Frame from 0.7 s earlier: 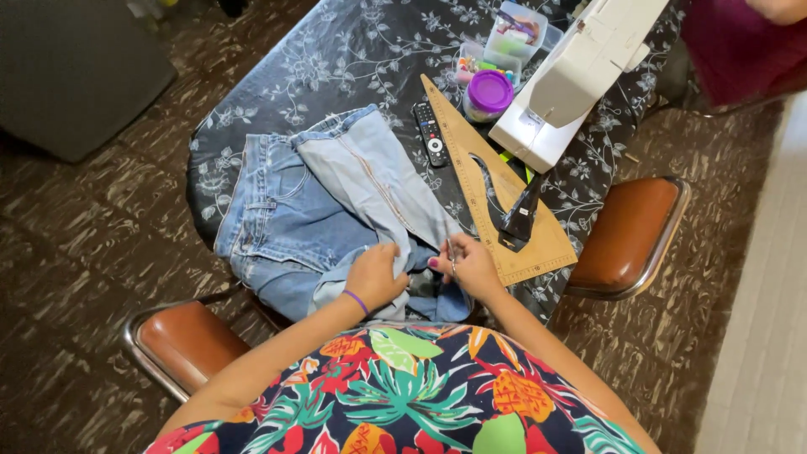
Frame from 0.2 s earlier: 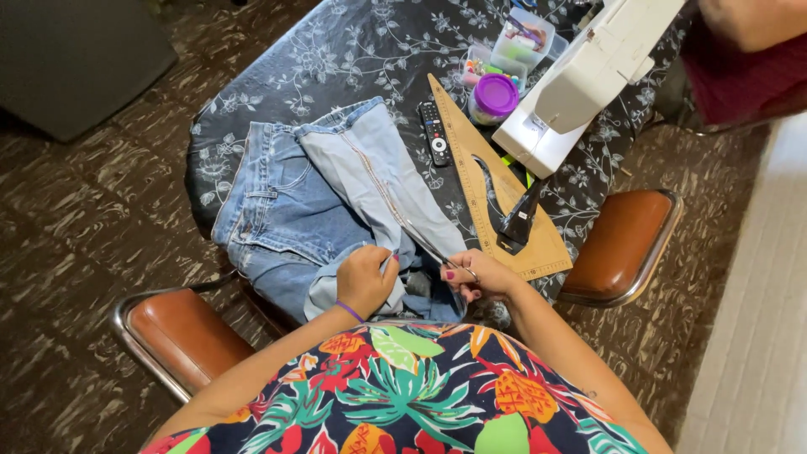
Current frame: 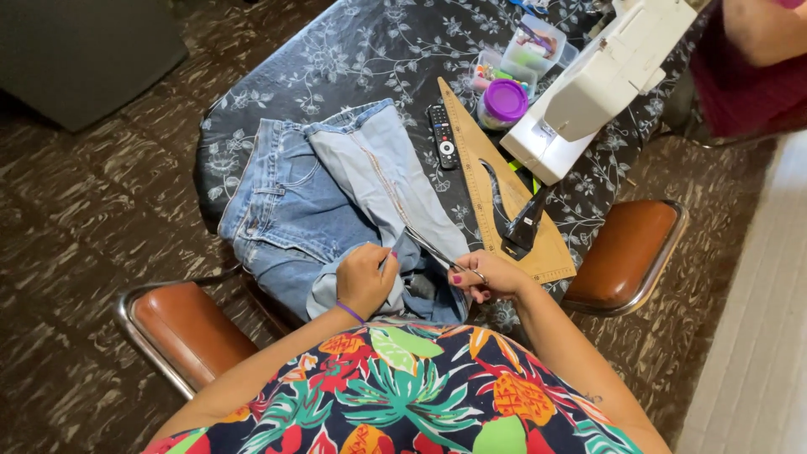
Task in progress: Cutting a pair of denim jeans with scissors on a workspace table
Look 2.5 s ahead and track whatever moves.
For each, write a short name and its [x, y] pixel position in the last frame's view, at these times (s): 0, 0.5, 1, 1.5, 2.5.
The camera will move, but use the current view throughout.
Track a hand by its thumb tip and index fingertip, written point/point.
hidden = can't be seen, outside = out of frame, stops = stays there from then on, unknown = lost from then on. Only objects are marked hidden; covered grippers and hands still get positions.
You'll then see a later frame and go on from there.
metal scissors: [439, 256] [421, 243] [421, 250] [418, 253] [410, 245]
left hand: [391, 256]/[391, 258] [406, 268]/[408, 265] [406, 274]/[408, 273] [407, 279]/[408, 276] [405, 284]/[401, 287]
right hand: [448, 279]/[462, 284] [414, 254]/[424, 264] [415, 261]/[423, 270] [413, 264]/[414, 269] [403, 258]/[414, 271]

